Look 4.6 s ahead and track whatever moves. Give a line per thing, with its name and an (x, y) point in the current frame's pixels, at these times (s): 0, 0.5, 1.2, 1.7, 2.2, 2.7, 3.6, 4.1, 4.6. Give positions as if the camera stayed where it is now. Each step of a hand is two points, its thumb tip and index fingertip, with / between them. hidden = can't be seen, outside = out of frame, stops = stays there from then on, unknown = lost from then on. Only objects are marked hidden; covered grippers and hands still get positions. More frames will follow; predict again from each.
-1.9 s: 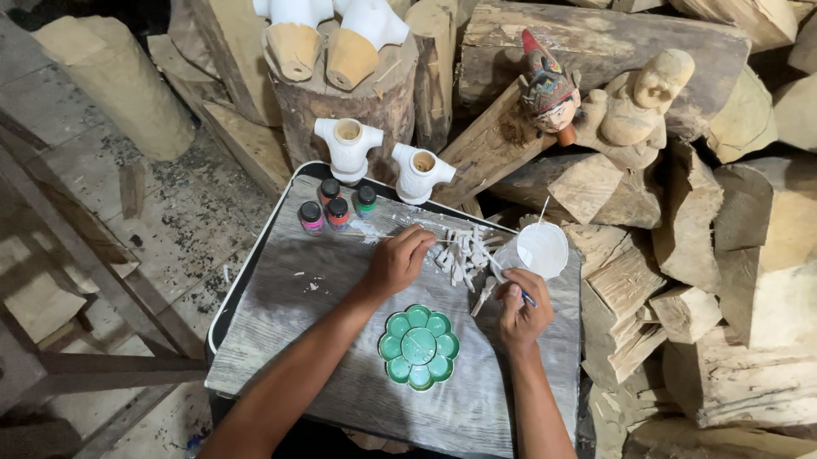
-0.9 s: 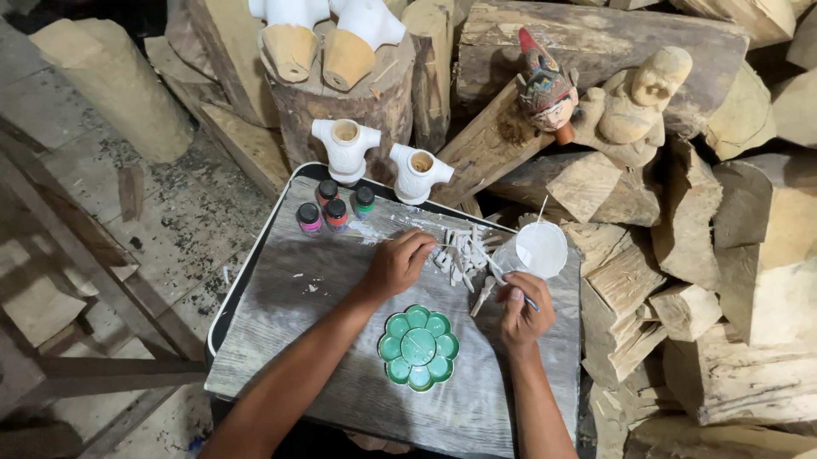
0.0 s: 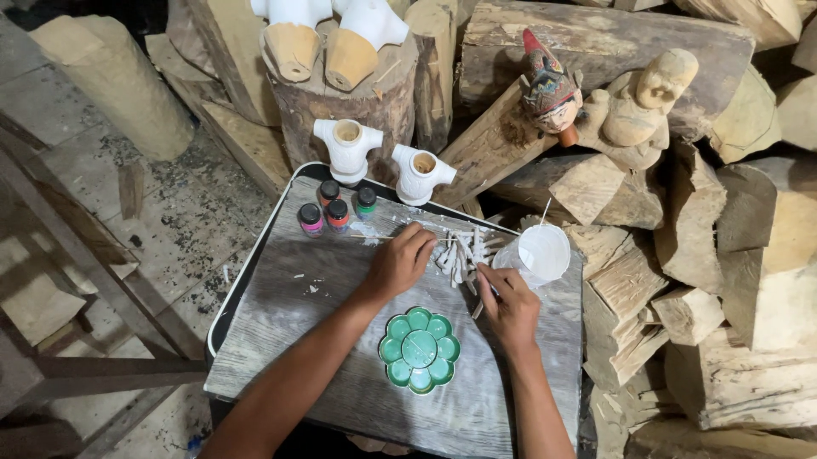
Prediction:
thin paintbrush with blue handle: (488, 280) (485, 284) (497, 285) (506, 279) (510, 263) (569, 275) (574, 260) (570, 257) (566, 257)
white-painted wooden puppet torso: (421, 176) (421, 176) (421, 176) (421, 176) (421, 176) (423, 176) (463, 174) (446, 207) (442, 219)
left hand: (435, 241)/(436, 241) (434, 245)/(432, 249) (434, 246)/(436, 237) (433, 242)/(436, 231) (427, 213)/(402, 170) (437, 206)/(394, 165) (481, 201)/(459, 177) (447, 248)/(447, 225) (433, 257)/(444, 239)
right hand: (479, 276)/(478, 265) (475, 278)/(474, 273) (487, 277)/(487, 272) (500, 273)/(498, 273) (515, 269)/(515, 270) (569, 277)/(574, 282) (568, 258)/(575, 251) (561, 256)/(567, 255) (556, 257)/(560, 255)

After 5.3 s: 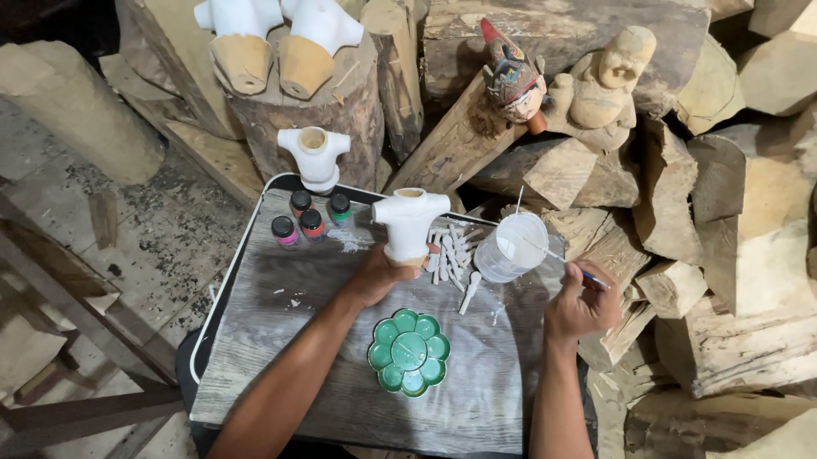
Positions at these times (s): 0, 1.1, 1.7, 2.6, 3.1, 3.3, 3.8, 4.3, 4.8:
thin paintbrush with blue handle: (566, 263) (574, 257) (554, 271) (508, 268) (472, 273) (476, 268) (484, 267) (491, 265) (493, 264)
white-painted wooden puppet torso: (408, 229) (412, 231) (415, 231) (417, 231) (425, 236) stops
right hand: (574, 260)/(582, 265) (587, 252)/(583, 257) (579, 280)/(561, 274) (514, 285)/(513, 274) (476, 281)/(472, 271) (483, 277)/(477, 268) (490, 277)/(485, 267) (497, 277)/(491, 267) (501, 275)/(496, 264)

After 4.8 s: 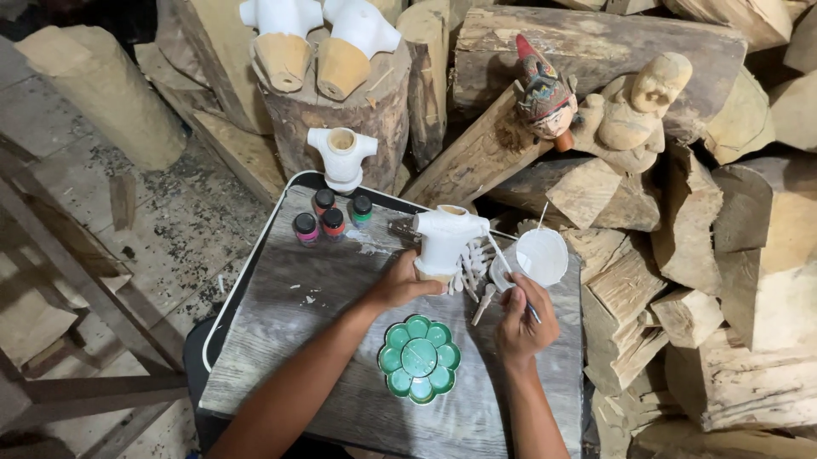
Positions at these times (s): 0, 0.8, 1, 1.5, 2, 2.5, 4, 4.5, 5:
thin paintbrush with blue handle: (513, 277) (474, 286) (483, 285) (497, 290) (499, 290) (497, 290) (516, 278) (519, 286) (518, 286)
right hand: (521, 288)/(516, 277) (478, 296)/(474, 289) (488, 293)/(485, 283) (506, 297)/(495, 287) (506, 298)/(498, 289) (502, 295)/(494, 287) (525, 288)/(516, 278) (528, 295)/(518, 285) (528, 298)/(518, 287)

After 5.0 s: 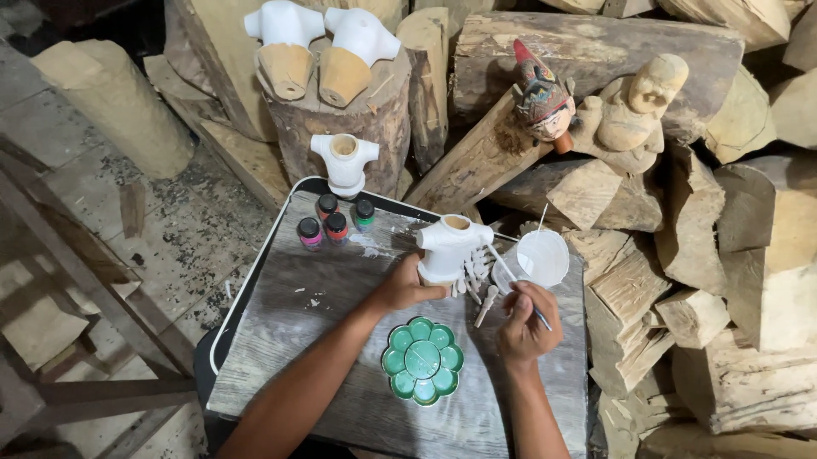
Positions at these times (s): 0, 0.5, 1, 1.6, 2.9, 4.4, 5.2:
thin paintbrush with blue handle: (518, 286) (481, 297) (500, 298) (563, 276) (567, 270) (604, 288) (513, 282)
white-painted wooden puppet torso: (448, 251) (447, 250) (446, 251) (446, 268) (435, 220) (442, 225) (455, 237)
left hand: (447, 296)/(448, 266) (450, 298)/(448, 270) (451, 295)/(450, 268) (436, 286)/(435, 242) (439, 267)/(425, 235) (446, 274)/(426, 236) (444, 287)/(436, 243)
right hand: (528, 297)/(518, 287) (484, 303)/(482, 295) (506, 305)/(499, 296) (581, 274)/(567, 275) (553, 259)/(557, 276) (636, 309)/(611, 289) (519, 289)/(514, 279)

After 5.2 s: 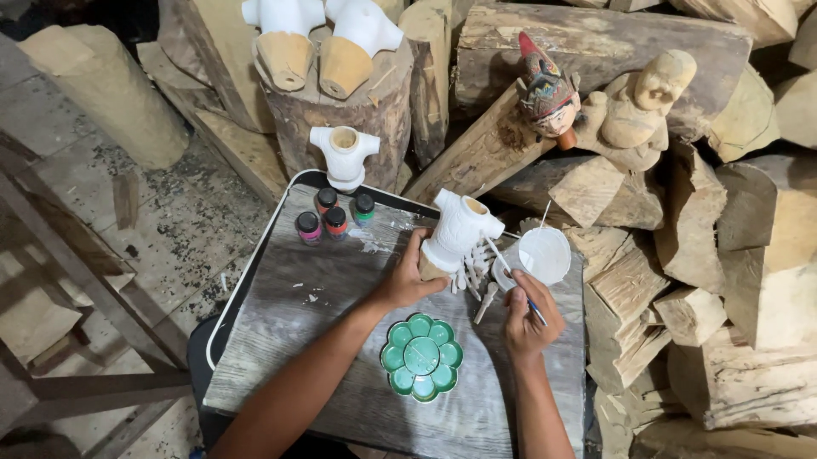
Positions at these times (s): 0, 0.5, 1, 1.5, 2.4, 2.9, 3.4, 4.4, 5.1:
thin paintbrush with blue handle: (516, 280) (520, 277) (513, 287) (511, 290) (524, 276) (529, 275) (521, 277) (522, 286) (538, 278)
right hand: (522, 287)/(516, 277) (528, 284)/(518, 274) (516, 287)/(506, 278) (513, 287)/(502, 281) (530, 279)/(520, 267) (535, 279)/(525, 268) (529, 280)/(517, 272) (532, 287)/(517, 281) (548, 282)/(535, 273)

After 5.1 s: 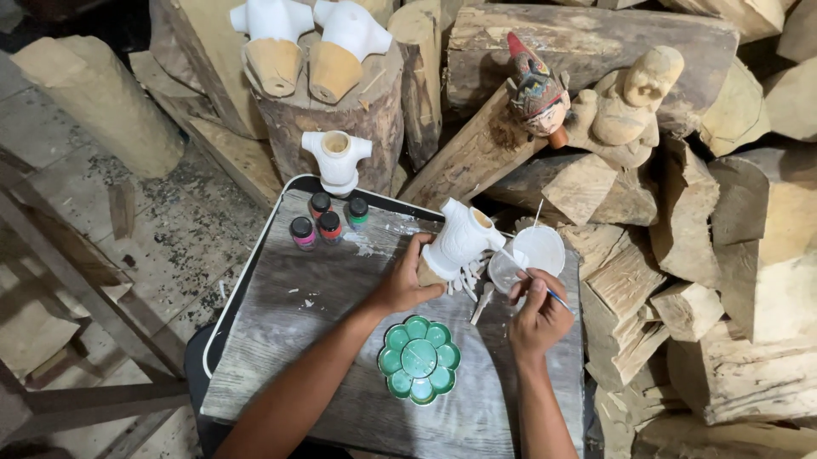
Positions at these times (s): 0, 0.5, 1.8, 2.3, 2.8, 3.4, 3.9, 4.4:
thin paintbrush with blue handle: (532, 277) (529, 280) (571, 291) (560, 261) (591, 278) (547, 287) (564, 264) (562, 265)
right hand: (542, 281)/(529, 272) (534, 280)/(522, 273) (570, 284)/(561, 275) (555, 263)/(550, 258) (608, 279)/(590, 268) (547, 283)/(544, 284) (563, 265)/(555, 258) (552, 263)/(549, 260)

